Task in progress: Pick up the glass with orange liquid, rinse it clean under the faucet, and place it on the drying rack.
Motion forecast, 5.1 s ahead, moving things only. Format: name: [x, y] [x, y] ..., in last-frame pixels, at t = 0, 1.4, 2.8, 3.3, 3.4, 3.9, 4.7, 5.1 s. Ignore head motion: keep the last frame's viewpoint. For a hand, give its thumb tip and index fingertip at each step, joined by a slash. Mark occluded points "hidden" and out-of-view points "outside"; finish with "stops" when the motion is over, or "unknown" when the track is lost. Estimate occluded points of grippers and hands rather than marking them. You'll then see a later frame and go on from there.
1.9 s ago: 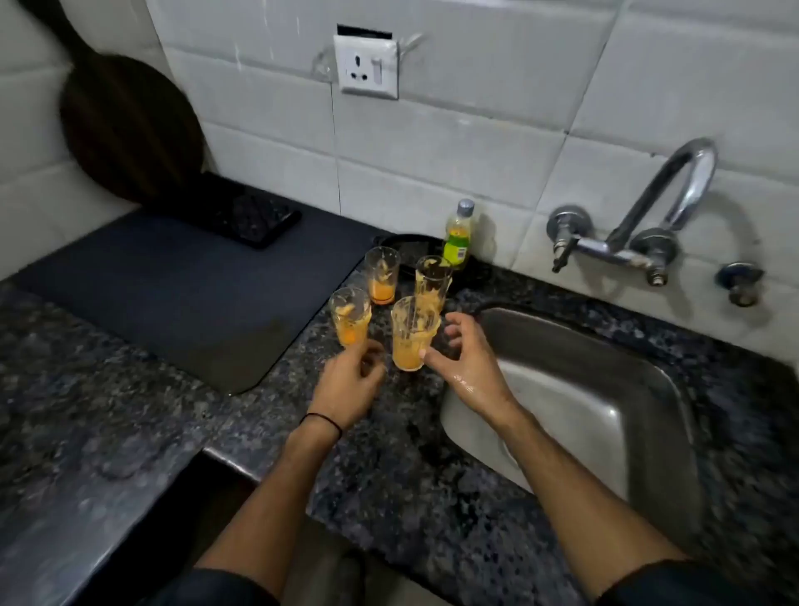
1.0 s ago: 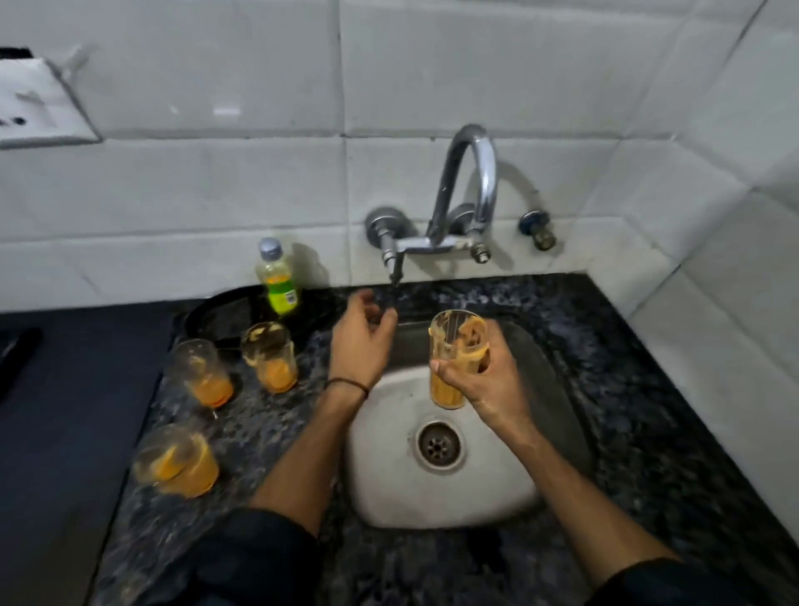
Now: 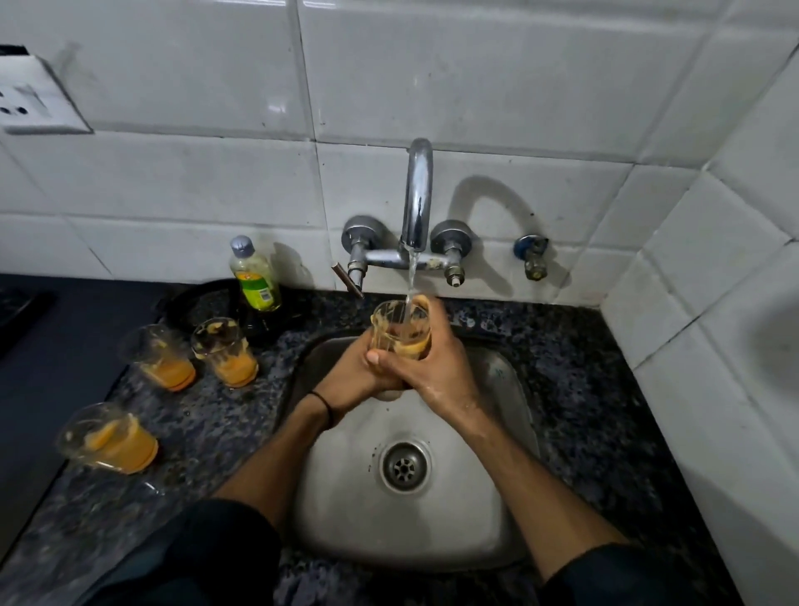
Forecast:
tall ribbed drinking glass: [399, 340] [393, 344] [392, 352] [386, 343] [385, 346] [390, 345] [392, 367] [394, 356]
left hand: [413, 378]/[412, 335] [416, 361]/[402, 334] [414, 379]/[401, 344] [406, 371]/[395, 337] [413, 375]/[397, 336] [409, 390]/[400, 340] [410, 396]/[401, 354] [405, 388]/[392, 350]
right hand: [372, 359]/[407, 299] [368, 330]/[380, 343] [369, 320]/[380, 354] [356, 338]/[367, 358] [366, 346]/[376, 361] [375, 371]/[380, 383] [372, 349]/[371, 361] [370, 368]/[372, 365]

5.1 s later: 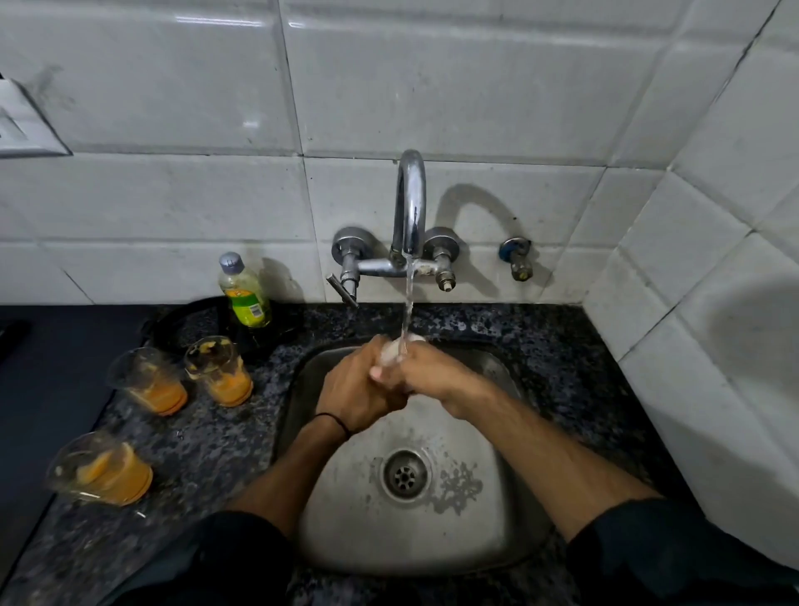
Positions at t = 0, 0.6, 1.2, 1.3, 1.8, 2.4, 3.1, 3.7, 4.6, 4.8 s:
tall ribbed drinking glass: [395, 362] [394, 354] [389, 360] [394, 360] [389, 365] [384, 364] [384, 370] [385, 368] [403, 384] [387, 374]
left hand: [407, 394]/[391, 357] [406, 404]/[405, 358] [404, 400]/[397, 366] [407, 394]/[393, 362] [412, 399]/[395, 365] [392, 417]/[392, 372] [399, 400]/[387, 361] [392, 426]/[396, 387] [382, 398]/[405, 346] [388, 411]/[391, 355]
right hand: [372, 376]/[373, 373] [384, 381]/[382, 391] [380, 386]/[380, 387] [373, 365]/[381, 380] [368, 367]/[382, 384] [375, 395]/[371, 401] [365, 368]/[365, 380] [378, 402]/[372, 411] [424, 355]/[407, 359] [411, 332]/[397, 357]

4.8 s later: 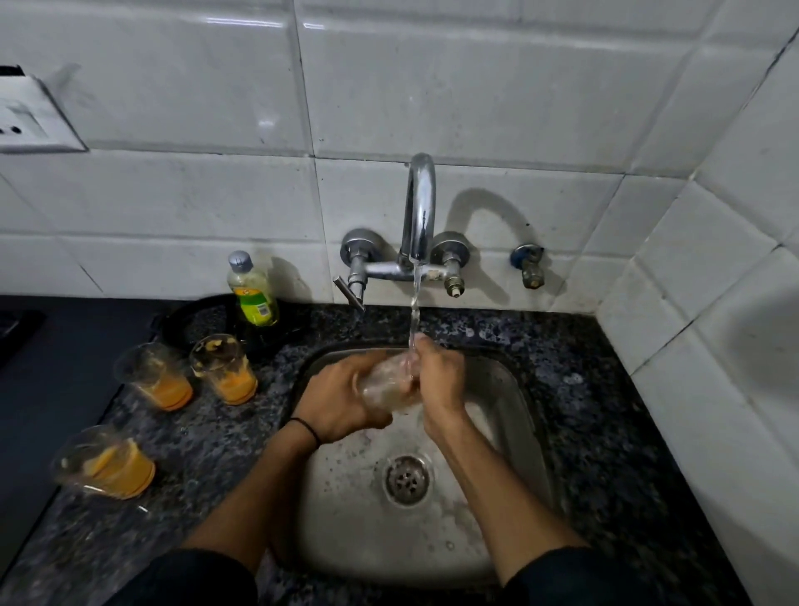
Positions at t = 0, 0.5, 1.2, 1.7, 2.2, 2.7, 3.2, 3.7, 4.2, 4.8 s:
tall ribbed drinking glass: [391, 380] [391, 377] [377, 365] [394, 379] [398, 375] [403, 397] [397, 402] [387, 400] [392, 397] [385, 411]
left hand: [391, 417]/[395, 360] [413, 406]/[400, 366] [357, 344]/[383, 352] [379, 352]/[388, 361] [382, 361]/[395, 365] [401, 365]/[414, 378] [382, 384]/[405, 389] [376, 373]/[402, 385] [379, 373]/[410, 381] [369, 390]/[400, 398]
right hand: [417, 337]/[402, 363] [375, 345]/[381, 376] [375, 388]/[356, 374] [386, 428]/[379, 405] [409, 411]/[386, 377] [393, 392]/[385, 399] [379, 401]/[374, 400] [374, 411]/[369, 412] [384, 410]/[385, 404] [371, 420]/[364, 421]

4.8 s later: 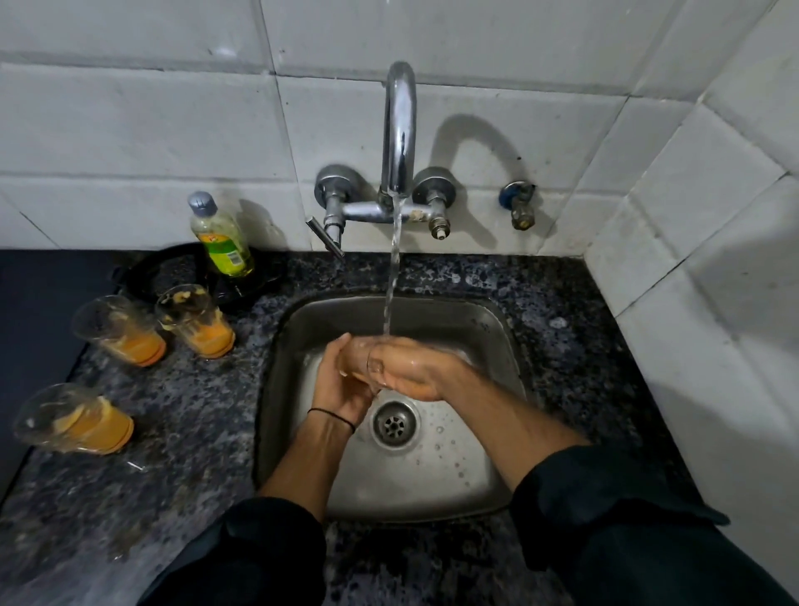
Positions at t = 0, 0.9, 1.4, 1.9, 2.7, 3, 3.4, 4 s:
tall ribbed drinking glass: [368, 360] [402, 347] [376, 349] [391, 341] [369, 335] [371, 326] [365, 333] [363, 336]
left hand: [352, 339]/[384, 345] [412, 332]/[396, 306] [364, 335]/[378, 344] [374, 334]/[396, 336] [360, 321]/[386, 328] [351, 309]/[380, 316] [349, 325]/[374, 329] [342, 319]/[369, 325]
right hand: [354, 369]/[347, 369] [411, 366]/[389, 361] [359, 376]/[367, 310] [387, 361]/[389, 368] [382, 361]/[377, 364] [367, 352]/[354, 346] [357, 347]/[345, 339] [347, 353]/[342, 337]

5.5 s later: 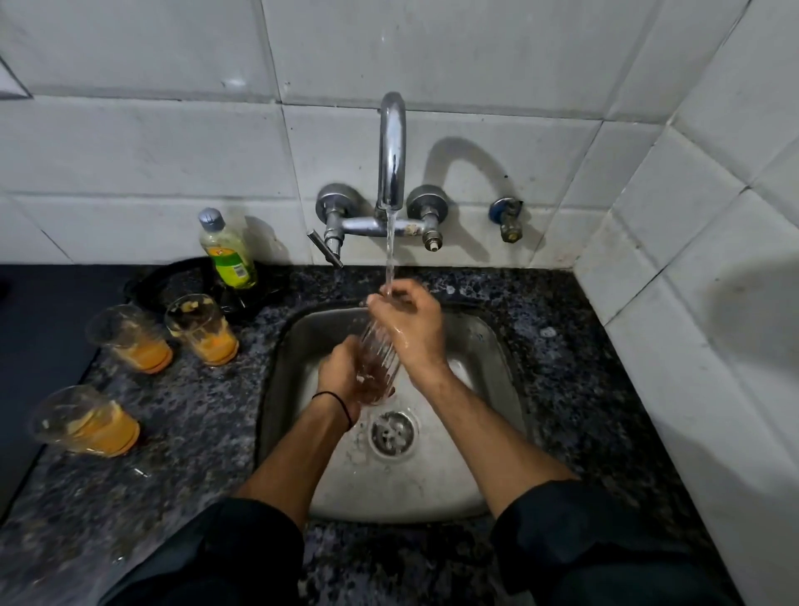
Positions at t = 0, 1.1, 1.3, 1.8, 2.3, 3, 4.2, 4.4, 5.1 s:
tall ribbed drinking glass: [381, 350] [390, 373] [386, 362] [374, 345] [375, 328] [369, 327] [381, 318] [381, 315] [388, 331]
left hand: [365, 339]/[380, 347] [374, 313]/[414, 327] [347, 313]/[409, 330] [406, 377]/[390, 335] [395, 374]/[389, 334] [389, 348]/[378, 314] [366, 297]/[378, 303] [389, 295]/[372, 283] [419, 306]/[402, 287]
right hand: [369, 297]/[380, 287] [370, 293]/[377, 317] [363, 279]/[383, 321] [362, 350]/[367, 360] [376, 356]/[369, 357] [354, 320]/[354, 339] [399, 297]/[385, 307] [418, 301]/[407, 315] [375, 380]/[397, 326]

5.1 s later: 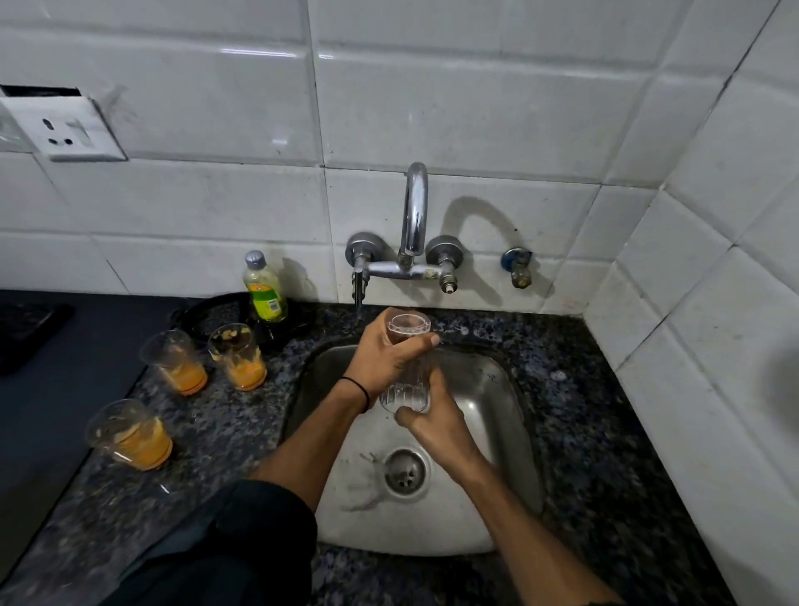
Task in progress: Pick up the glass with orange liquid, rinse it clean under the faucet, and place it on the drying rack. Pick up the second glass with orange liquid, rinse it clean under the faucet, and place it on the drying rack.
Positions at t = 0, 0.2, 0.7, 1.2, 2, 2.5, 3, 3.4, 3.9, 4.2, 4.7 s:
tall ribbed drinking glass: [406, 362] [418, 361] [326, 364] outside outside outside stops
clear drinking glass: [130, 435] [130, 435] [130, 435] [130, 435] [130, 435] [130, 435] [130, 435] [129, 433] [151, 430] [234, 408] [393, 352]
left hand: [434, 341]/[419, 323] [448, 349]/[428, 330] [290, 330]/[302, 342] outside outside outside outside [63, 435]/[81, 418] [97, 453]/[103, 423] [145, 406]/[160, 398] [359, 284]/[337, 281]
right hand: [392, 408]/[414, 359] [386, 395]/[431, 349] [307, 363]/[296, 355] outside outside outside outside [66, 412]/[93, 404] [83, 458]/[115, 441] [176, 426]/[218, 414] [375, 369]/[402, 358]

